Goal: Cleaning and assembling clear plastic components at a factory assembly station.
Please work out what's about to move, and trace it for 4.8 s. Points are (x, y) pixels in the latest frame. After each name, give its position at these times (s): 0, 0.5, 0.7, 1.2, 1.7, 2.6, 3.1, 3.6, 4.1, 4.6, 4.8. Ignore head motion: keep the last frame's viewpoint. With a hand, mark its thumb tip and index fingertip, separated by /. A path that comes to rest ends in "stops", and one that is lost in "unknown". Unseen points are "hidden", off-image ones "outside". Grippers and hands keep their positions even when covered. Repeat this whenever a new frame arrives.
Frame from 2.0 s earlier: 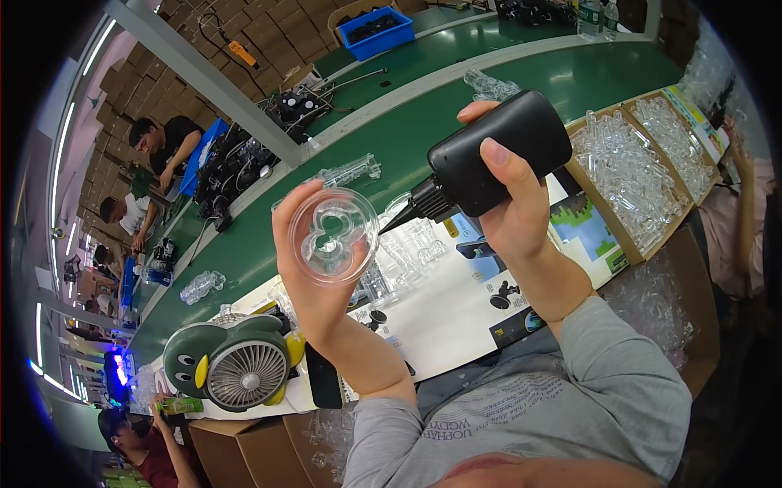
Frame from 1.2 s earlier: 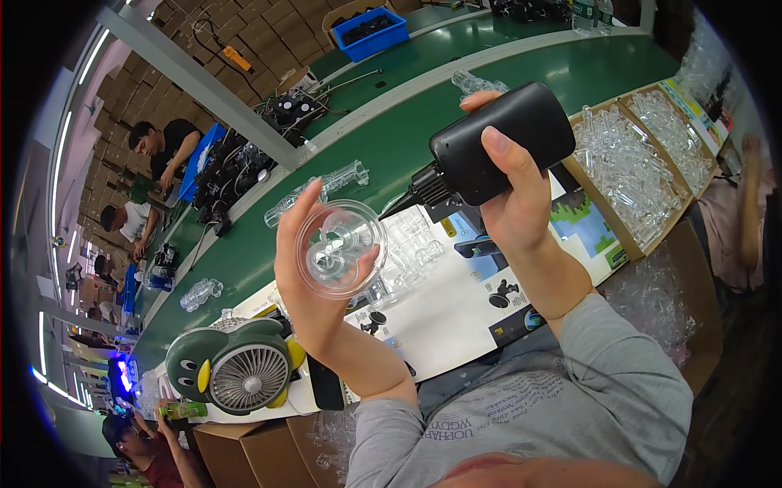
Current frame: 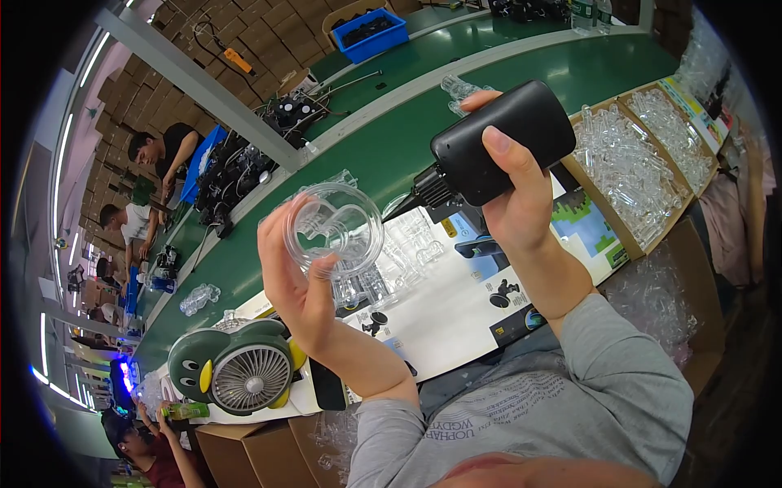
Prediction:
black glue bottle: (496, 145) (497, 148) (498, 149) (497, 152) (496, 154) (491, 162) (487, 170) (486, 123) (474, 185) stops
clear plastic legs piece with round rim: (332, 234) (343, 246) (345, 257) (356, 280) (372, 295) (386, 301) (395, 298) (361, 268) (325, 235) (337, 221) (354, 204)
left hand: (338, 247)/(296, 206) (320, 255)/(302, 209) (324, 264)/(315, 213) (333, 278)/(338, 232) (344, 294)/(360, 246) (368, 298)/(381, 258) (386, 289)/(403, 261) (335, 259)/(346, 227) (310, 239)/(280, 212) (329, 226)/(295, 201) (347, 200)/(315, 184)
right hand: (491, 134)/(470, 100) (492, 137)/(472, 103) (493, 138)/(473, 103) (491, 146)/(473, 105) (485, 151)/(474, 101) (475, 164)/(465, 113) (471, 179)/(457, 124) (468, 120)/(462, 87) (489, 184)/(463, 173) (428, 204)/(444, 201) (393, 237)/(383, 189)

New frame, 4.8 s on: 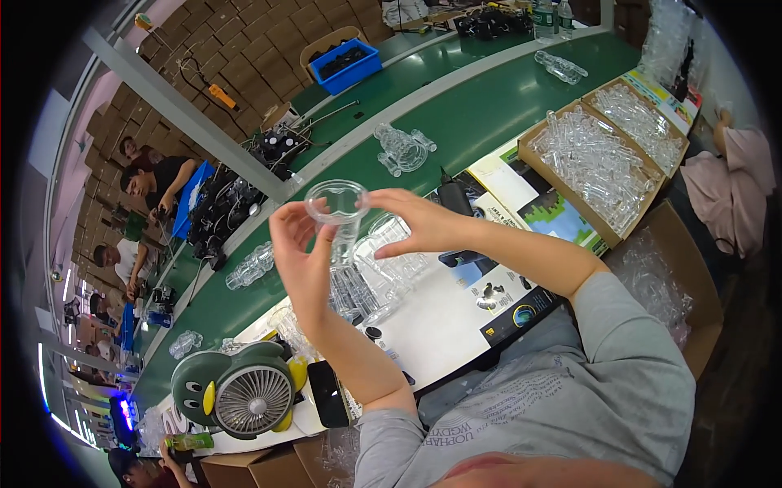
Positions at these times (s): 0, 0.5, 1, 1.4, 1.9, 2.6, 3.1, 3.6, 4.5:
clear plastic legs piece with round rim: (341, 222) (406, 158) (402, 144) (375, 173) (349, 277) (352, 281) (371, 246) (367, 231) (372, 230)
clear plastic torso piece with arms: (402, 148) (402, 148) (361, 153) (138, 235) (242, 251) (245, 249) (236, 264) (253, 296) (247, 255)
left hand: (334, 219)/(304, 206) (302, 212)/(308, 214) (300, 217)/(289, 208) (284, 206)/(268, 197) (232, 256)/(223, 251) (215, 301)/(213, 273) (202, 312)/(202, 284) (199, 335)/(195, 294) (201, 298)/(203, 262)
right hand: (379, 251)/(366, 208) (392, 158)/(391, 155) (387, 133)/(380, 137) (366, 188)/(344, 162) (383, 292)/(331, 266) (361, 307)/(308, 225) (387, 295)/(330, 266) (373, 266)/(346, 234) (371, 255)/(366, 221)

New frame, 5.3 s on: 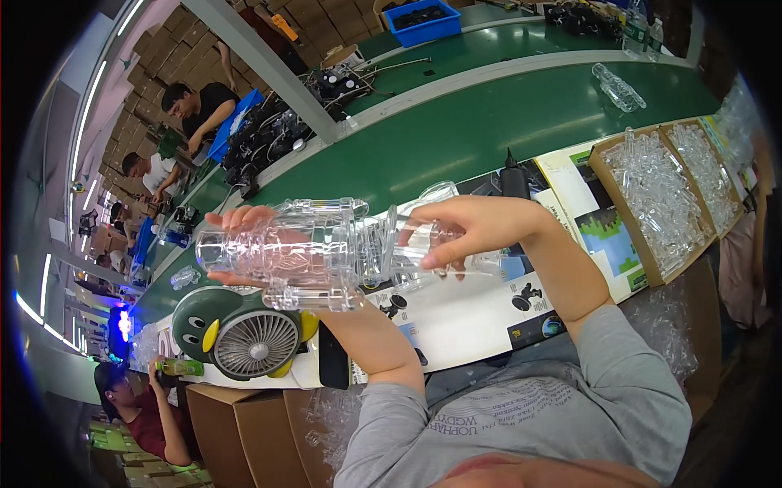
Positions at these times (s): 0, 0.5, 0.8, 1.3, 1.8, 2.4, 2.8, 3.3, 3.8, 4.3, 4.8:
clear plastic legs piece with round rim: (434, 248) (423, 277) (424, 278) (422, 277) (433, 280) (414, 298) (409, 276) (406, 279) (431, 255) (414, 215) (451, 118)
clear plastic torso piece with arms: (287, 250) (286, 272) (288, 272) (289, 270) (289, 277) (284, 325) (289, 313) (315, 307) (346, 276) (298, 247) (392, 140)
left hand: (211, 276)/(209, 214) (210, 293)/(197, 220) (211, 294)/(199, 218) (213, 293)/(199, 217) (211, 324)/(195, 238) (214, 399)/(169, 308) (210, 364)/(191, 291) (251, 348)/(213, 240) (308, 261)/(289, 135) (217, 313)/(180, 245) (212, 378)/(200, 377)
right hand: (423, 265)/(410, 245) (410, 293)/(394, 283) (411, 295)/(394, 285) (408, 295)/(390, 282) (419, 308)/(401, 277) (416, 320)/(387, 281) (420, 293)/(390, 258) (411, 303)/(380, 279) (406, 305)/(378, 283) (419, 231)/(401, 199) (452, 132)/(436, 114)

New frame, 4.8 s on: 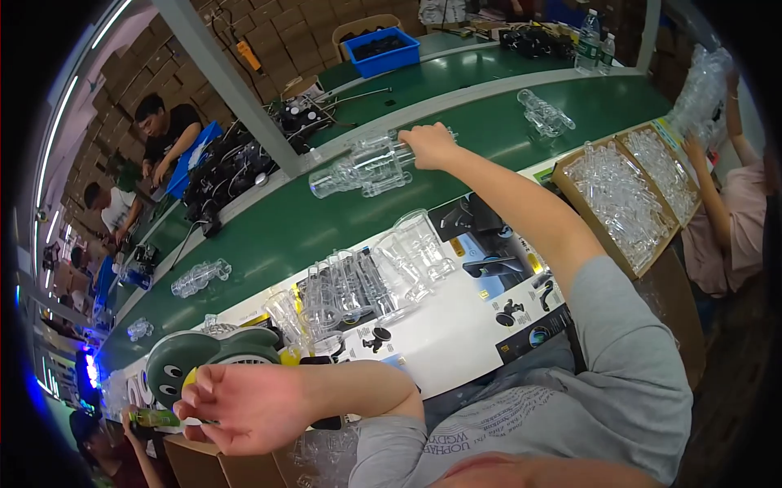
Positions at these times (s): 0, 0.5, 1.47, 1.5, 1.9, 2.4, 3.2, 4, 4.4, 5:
black glue bottle: hidden hidden hidden hidden (486, 211) (487, 167) (537, 134) (548, 171) stops
clear plastic legs piece with round rim: (422, 145) (413, 160) (463, 161) stops
clear plastic torso piece with arms: (360, 170) (368, 181) (400, 178) stops
clear plastic legs piece with round rim: (422, 244) (422, 244) (371, 201) (359, 200) (293, 215) (319, 215) (351, 210) (341, 203) (342, 209) (342, 211)
left hand: (205, 432)/(191, 432) (199, 419)/(190, 418) (398, 198)/(349, 156) (389, 196)/(343, 155) (292, 204)/(261, 182) (339, 202)/(311, 171) (375, 208)/(324, 154) (397, 196)/(337, 170) (402, 199)/(336, 178) (406, 202)/(338, 181)
right hand: (420, 160)/(404, 143) (422, 170)/(406, 150) (441, 173)/(432, 151) (445, 170)/(435, 146) (494, 204)/(472, 206) (470, 189)/(466, 152) (524, 130)/(507, 100) (528, 172)/(514, 127) (538, 171)/(519, 128) (533, 169)/(513, 128)

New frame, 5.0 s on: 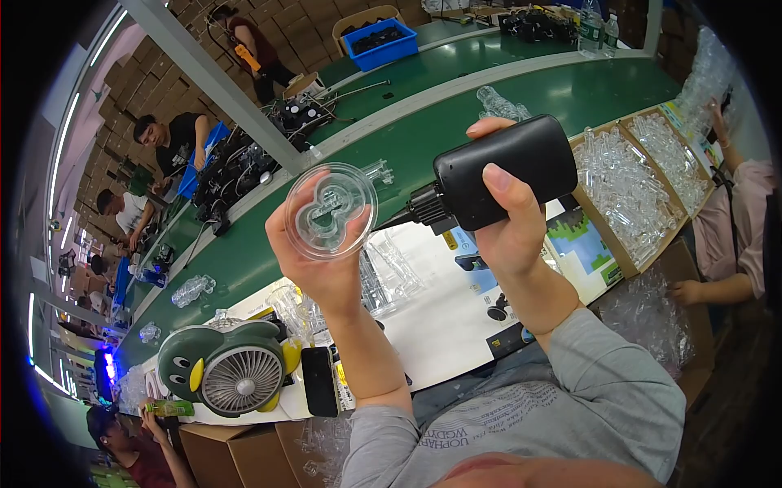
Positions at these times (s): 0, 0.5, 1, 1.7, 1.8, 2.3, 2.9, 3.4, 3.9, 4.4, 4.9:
black glue bottle: (499, 174) (507, 167) (515, 161) (519, 152) (518, 152) (513, 153) (507, 155) (504, 162) (502, 171) (486, 173) (437, 189)
clear plastic legs piece with round rim: (330, 212) (330, 214) (336, 216) (348, 219) (346, 219) (347, 226) (361, 250) (380, 280) (396, 289) (389, 282) (291, 247)
left hand: (373, 207)/(306, 192) (372, 208)/(305, 194) (378, 208)/(312, 191) (374, 232)/(323, 190) (367, 238)/(314, 193) (333, 233)/(315, 194) (339, 249)/(342, 209) (360, 276)/(376, 240) (382, 279)/(395, 256) (371, 271)/(380, 248) (268, 231)/(274, 205)
right hand: (491, 169)/(475, 125) (498, 164)/(491, 120) (507, 157)/(500, 114) (512, 147)/(503, 108) (509, 145)/(502, 108) unknown

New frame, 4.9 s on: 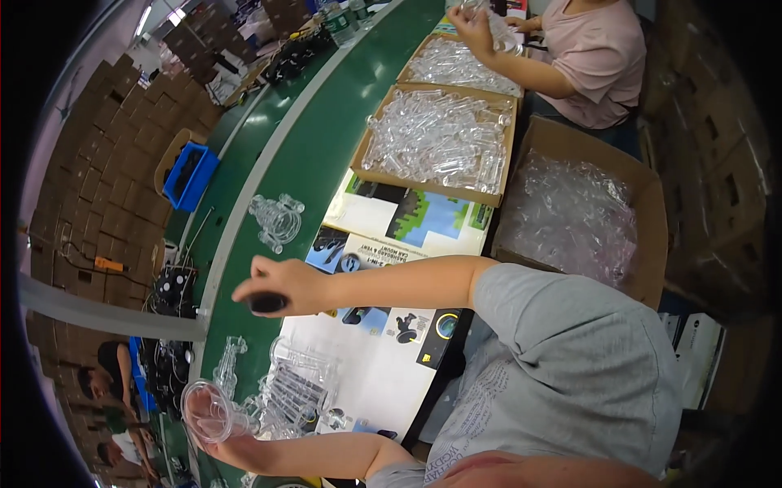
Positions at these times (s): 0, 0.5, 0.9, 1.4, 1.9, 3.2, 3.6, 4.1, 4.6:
black glue bottle: (268, 300) (299, 315) (307, 314) (315, 317) stops
clear plastic legs piece with round rim: (220, 415) (221, 408) (222, 406) (224, 403) (256, 334) (296, 301) (303, 308) (286, 238) (248, 226)
left hand: (197, 417)/(189, 395) (201, 411)/(191, 389) (199, 407)/(186, 387) (206, 404)/(197, 392) (245, 343)/(215, 327) (190, 430)/(188, 418) (183, 441)/(167, 446) (186, 462)/(168, 461) (183, 470)/(166, 461)
right hand: (267, 315)/(241, 299) (309, 311)/(285, 321) (321, 311)/(299, 322) (314, 311)/(303, 321) (294, 335)/(263, 302) (287, 321)/(270, 292) (291, 321)/(273, 299) (273, 279)/(273, 265) (228, 252)/(231, 248)

